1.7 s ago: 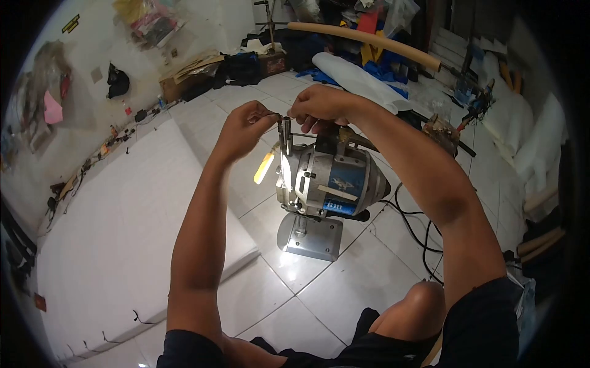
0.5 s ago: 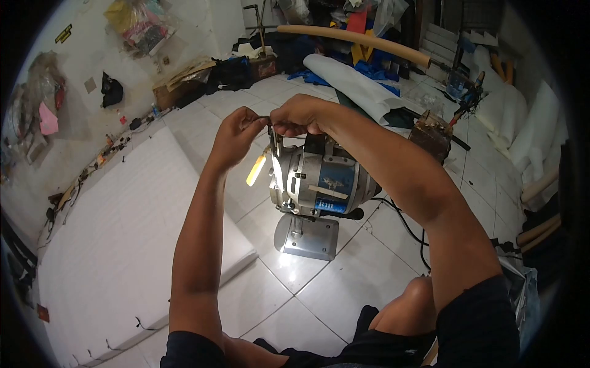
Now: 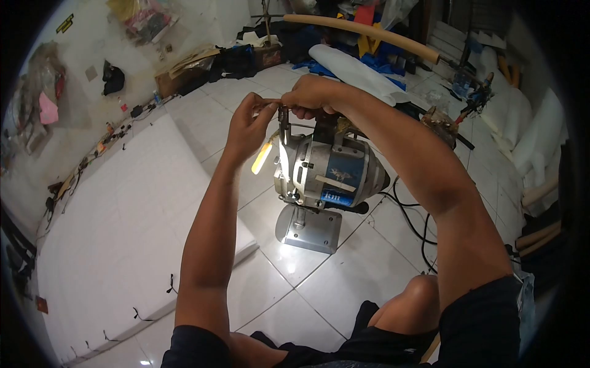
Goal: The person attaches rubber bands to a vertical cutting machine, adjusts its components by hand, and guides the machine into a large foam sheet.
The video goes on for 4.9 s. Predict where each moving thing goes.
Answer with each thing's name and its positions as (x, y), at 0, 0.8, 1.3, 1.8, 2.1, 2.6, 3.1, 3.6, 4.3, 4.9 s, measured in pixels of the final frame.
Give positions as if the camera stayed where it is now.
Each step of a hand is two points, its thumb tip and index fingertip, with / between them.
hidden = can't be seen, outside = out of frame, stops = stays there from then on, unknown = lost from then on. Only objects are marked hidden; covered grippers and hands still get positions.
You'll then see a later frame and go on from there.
large white foam sheet: (129, 235) (129, 235) (129, 235) (129, 235) (129, 235) (129, 235) (129, 235) (129, 235) (129, 235) (147, 246)
left hand: (275, 106)/(269, 110) (276, 104)/(276, 106) (274, 106)/(274, 108) (275, 111)/(272, 105) (277, 119)/(281, 105) (279, 114)/(278, 109) (263, 127)/(260, 118) (212, 281)/(217, 293) (196, 280)/(204, 280) (197, 277)/(208, 281)
right hand: (281, 102)/(291, 111) (290, 107)/(296, 111) (284, 106)/(286, 109) (295, 104)/(291, 102) (381, 119)/(375, 120) (304, 118)/(296, 109) (347, 146)/(349, 141) (350, 220)/(356, 194) (334, 214)/(334, 202) (338, 205)/(339, 199)

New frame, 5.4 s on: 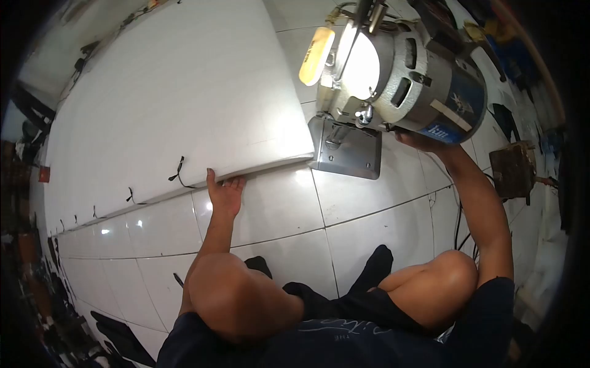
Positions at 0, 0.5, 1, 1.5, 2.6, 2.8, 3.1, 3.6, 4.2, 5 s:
silver and blue vertical cutting machine: (392, 87) (383, 79) (381, 76) (384, 76) (382, 74) (380, 74) (380, 73) (358, 73) (340, 71) (332, 73)
large white foam sheet: (175, 101) (160, 128) stops
left hand: (208, 170)/(224, 169) (212, 174)/(230, 183) (270, 155)/(265, 120) (277, 155)/(271, 122) (277, 156)/(271, 123) unknown
right hand: (401, 133)/(396, 125) (396, 114)/(393, 101) (388, 103)/(386, 83) (388, 105)/(385, 80) (379, 110)/(374, 81) (377, 111)/(371, 84) (386, 101)/(375, 85) (364, 105)/(357, 88) (340, 110)/(338, 87) (334, 113)/(333, 91)

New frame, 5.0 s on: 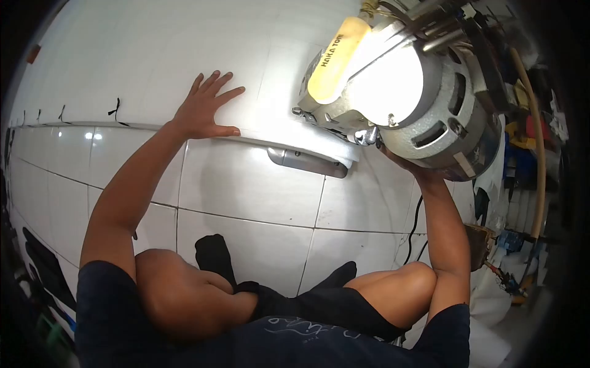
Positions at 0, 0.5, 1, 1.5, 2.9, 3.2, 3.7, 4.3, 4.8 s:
silver and blue vertical cutting machine: (398, 103) (383, 95) (367, 89) (360, 83) (430, 133) (448, 169) (424, 219) (354, 267) (328, 217)
right hand: (380, 135)/(391, 118) (364, 131)/(375, 115) (353, 127)/(364, 110) (347, 124)/(359, 108) (415, 157)/(415, 153) (436, 211)/(430, 212) (409, 273)/(402, 273) (294, 296)/(302, 293) (224, 236)/(243, 247)

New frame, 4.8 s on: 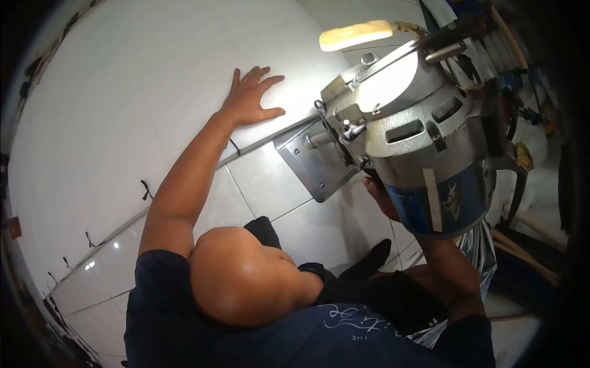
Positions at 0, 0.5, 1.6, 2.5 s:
silver and blue vertical cutting machine: (406, 133) (385, 128) (384, 106) (368, 83)
right hand: (363, 183)/(369, 184) (335, 167)/(347, 173) (329, 148)/(347, 141) (321, 133)/(334, 121)

